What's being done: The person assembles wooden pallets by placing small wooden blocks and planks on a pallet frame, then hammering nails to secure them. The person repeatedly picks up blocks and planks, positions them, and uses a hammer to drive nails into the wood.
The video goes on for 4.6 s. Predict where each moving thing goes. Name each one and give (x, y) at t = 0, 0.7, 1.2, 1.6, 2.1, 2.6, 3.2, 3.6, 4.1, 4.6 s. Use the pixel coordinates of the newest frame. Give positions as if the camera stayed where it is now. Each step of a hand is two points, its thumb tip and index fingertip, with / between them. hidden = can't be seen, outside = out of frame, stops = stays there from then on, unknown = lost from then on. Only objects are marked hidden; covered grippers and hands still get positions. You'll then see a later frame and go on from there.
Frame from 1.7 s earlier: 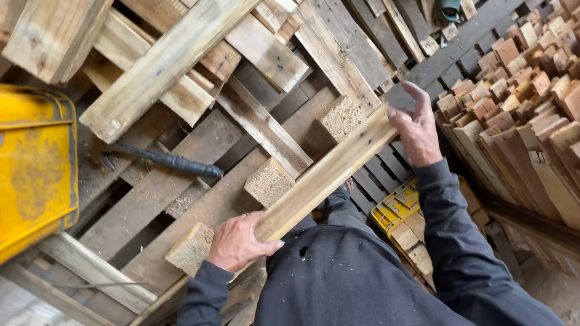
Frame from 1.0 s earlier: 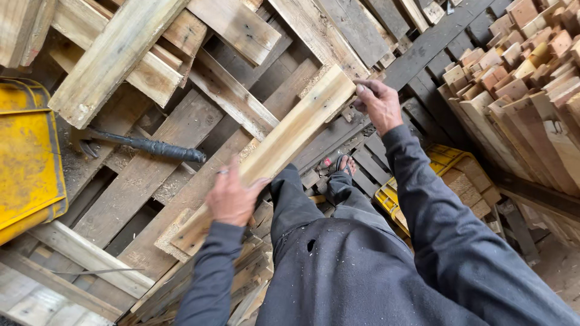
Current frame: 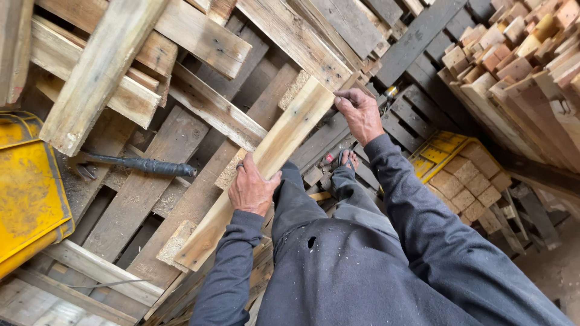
long pale wooden plank: (260, 167) (254, 174) (253, 160) (239, 172) (239, 172) (239, 172) (239, 172) (280, 151) (288, 145) (281, 155)
claw hammer with black wrapped handle: (127, 163) (127, 163) (127, 163) (127, 163) (106, 148) (150, 173) (368, 173) (365, 144) (351, 149) (331, 192)
handful of dark nails: hidden hidden hidden (267, 81) (151, 209) (142, 216) (293, 144) hidden hidden hidden
left hand: (280, 174)/(249, 151) (314, 89)/(305, 77) (314, 75)/(305, 61) (260, 62)/(256, 58) (140, 207)/(134, 196) (129, 212)/(124, 207) (284, 121)/(291, 130) (308, 97)/(304, 89) (311, 99)/(309, 94) (311, 102)/(310, 97)
right hand: (337, 98)/(334, 94) (342, 110)/(345, 104) (325, 144)/(330, 149) (330, 71)/(325, 64) (164, 162)/(142, 138) (202, 194)/(200, 175) (357, 212)/(361, 210) (352, 185)/(353, 183) (345, 191)/(347, 189) (352, 216)/(358, 207)

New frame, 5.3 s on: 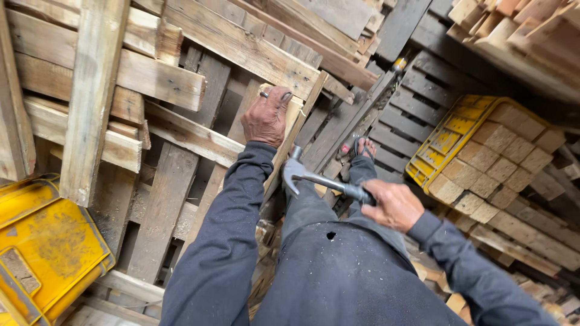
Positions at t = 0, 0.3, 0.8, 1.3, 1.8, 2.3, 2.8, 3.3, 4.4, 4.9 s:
long pale wooden plank: (279, 152) (228, 200) stops
claw hammer with black wrapped handle: (333, 185) (340, 171) (338, 154) (326, 147) (373, 149) (374, 142) (375, 135) (329, 148) (282, 157) (327, 148)
handful of dark nails: hidden (256, 101) (293, 101) (276, 100) (261, 99) (243, 99) (241, 96) (236, 106) (228, 119) (225, 121)
left hand: (287, 95)/(283, 90) (268, 89)/(269, 90) (298, 99)/(295, 95) (295, 100)/(294, 92) (265, 90)/(266, 87) (235, 81)/(224, 71) (236, 73)/(239, 74) (242, 91)/(243, 91) (223, 111)/(220, 107) (225, 114)/(222, 110)
right hand: (364, 208)/(363, 190) (344, 205)/(350, 201) (348, 184)/(354, 184) (344, 176)/(350, 184) (356, 172)/(357, 174) unknown

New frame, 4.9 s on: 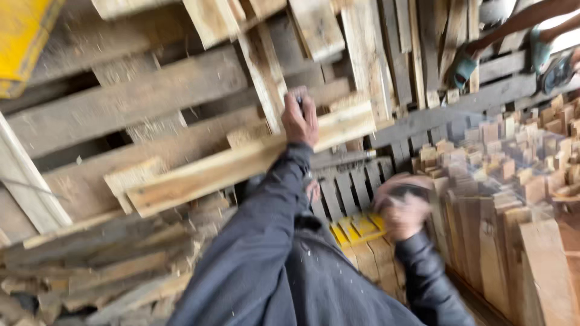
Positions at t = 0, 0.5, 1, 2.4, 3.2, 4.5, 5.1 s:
claw hammer with black wrapped handle: (426, 186) (359, 172) (301, 161) (316, 190) (306, 181) (264, 182) (281, 214)
small chipboard block: (247, 136) (247, 136) (247, 136) (257, 127) (253, 129) (258, 126) (258, 128)
left hand: (309, 95)/(305, 91) (272, 103)/(282, 107) (251, 191)/(231, 144) (250, 167)/(235, 119) (254, 167)/(242, 125) (256, 159)/(242, 115) (261, 162)/(245, 117)
right hand: (402, 197)/(399, 203) (344, 199)/(341, 205) (303, 191)/(313, 196) (315, 220)/(318, 224) (305, 207)/(309, 208) (279, 204)/(294, 195) (307, 241)/(316, 232)

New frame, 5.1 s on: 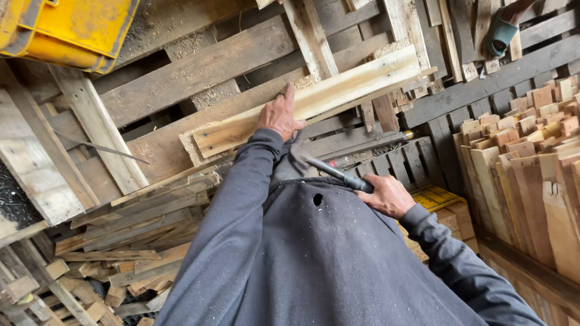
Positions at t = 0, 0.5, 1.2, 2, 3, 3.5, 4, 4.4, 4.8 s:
claw hammer with black wrapped handle: (328, 169) (330, 93) (349, 132) (349, 139) (351, 137) (373, 107) (353, 126) (412, 128) (497, 131)
handful of dark nails: hidden hidden (291, 109) (282, 112) (307, 99) (308, 96) (277, 75) (272, 75) (271, 84)
left hand: (305, 124)/(289, 81) (309, 123)/(292, 96) (287, 96)/(296, 88) (277, 91)/(288, 97) (317, 95)/(313, 93) (315, 96)/(313, 91) (275, 69)/(274, 64) (274, 71)/(272, 66) (279, 61)/(277, 58)
right hand: (357, 192)/(364, 185) (340, 123)/(352, 132) (347, 166)/(351, 171) (346, 168)/(350, 175) (348, 169)/(351, 174) (371, 147)/(367, 155) (358, 144)/(361, 157) (374, 139)/(376, 144) (398, 145)/(387, 133)

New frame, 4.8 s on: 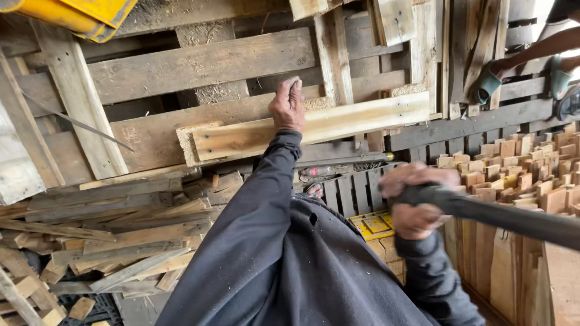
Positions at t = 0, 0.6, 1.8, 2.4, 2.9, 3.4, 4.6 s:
claw hammer with black wrapped handle: (498, 216) (354, 152) (354, 170) (366, 169) (348, 161) (341, 163) (320, 148)
handful of dark nails: (285, 100) (282, 114) hidden (263, 93) (261, 90) (261, 91) hidden
left hand: (298, 79)/(297, 75) (278, 92)/(287, 95) (310, 128)/(309, 123) (268, 86)/(265, 80) (269, 89)/(270, 85) (270, 89)/(270, 85) (210, 157)/(169, 110)
right hand: (407, 203)/(396, 184) (349, 172)/(350, 181) (350, 200)/(348, 204) (345, 200)/(346, 196) (353, 178)/(360, 181) (348, 176)/(352, 179) (325, 175)/(329, 177)

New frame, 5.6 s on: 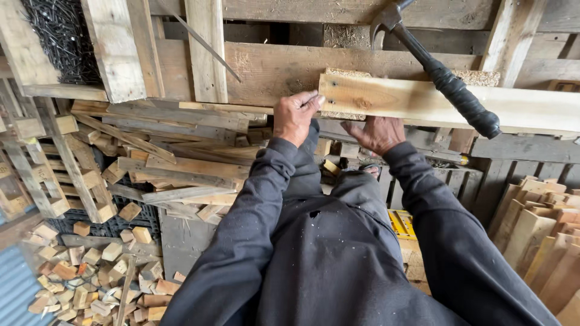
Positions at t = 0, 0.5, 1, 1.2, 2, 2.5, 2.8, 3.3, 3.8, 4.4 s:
claw hammer with black wrapped handle: (428, 63) (428, 63) (428, 63) (428, 63) (428, 63) (436, 44) (427, 95) (399, 144) (413, 143) (459, 148)
handful of dark nails: hidden hidden hidden hidden (278, 136) (318, 124) (322, 115) (340, 85) (352, 92) (313, 54)
left hand: (323, 99)/(319, 92) (324, 104)/(318, 92) (318, 125)/(322, 75) (317, 128)/(321, 80) (273, 121)/(282, 122) (310, 105)/(319, 106) (322, 91)/(328, 98) (360, 79)/(357, 80) (364, 87)/(364, 80) (318, 44)/(314, 37)
right hand: (344, 123)/(367, 81) (335, 120)/(344, 83) (334, 125)/(345, 84) (335, 125)/(345, 89) (375, 183)/(374, 160) (457, 87)/(472, 74) (422, 150)/(421, 137) (394, 177)/(394, 179) (409, 182)/(404, 187) (435, 196)/(421, 184)

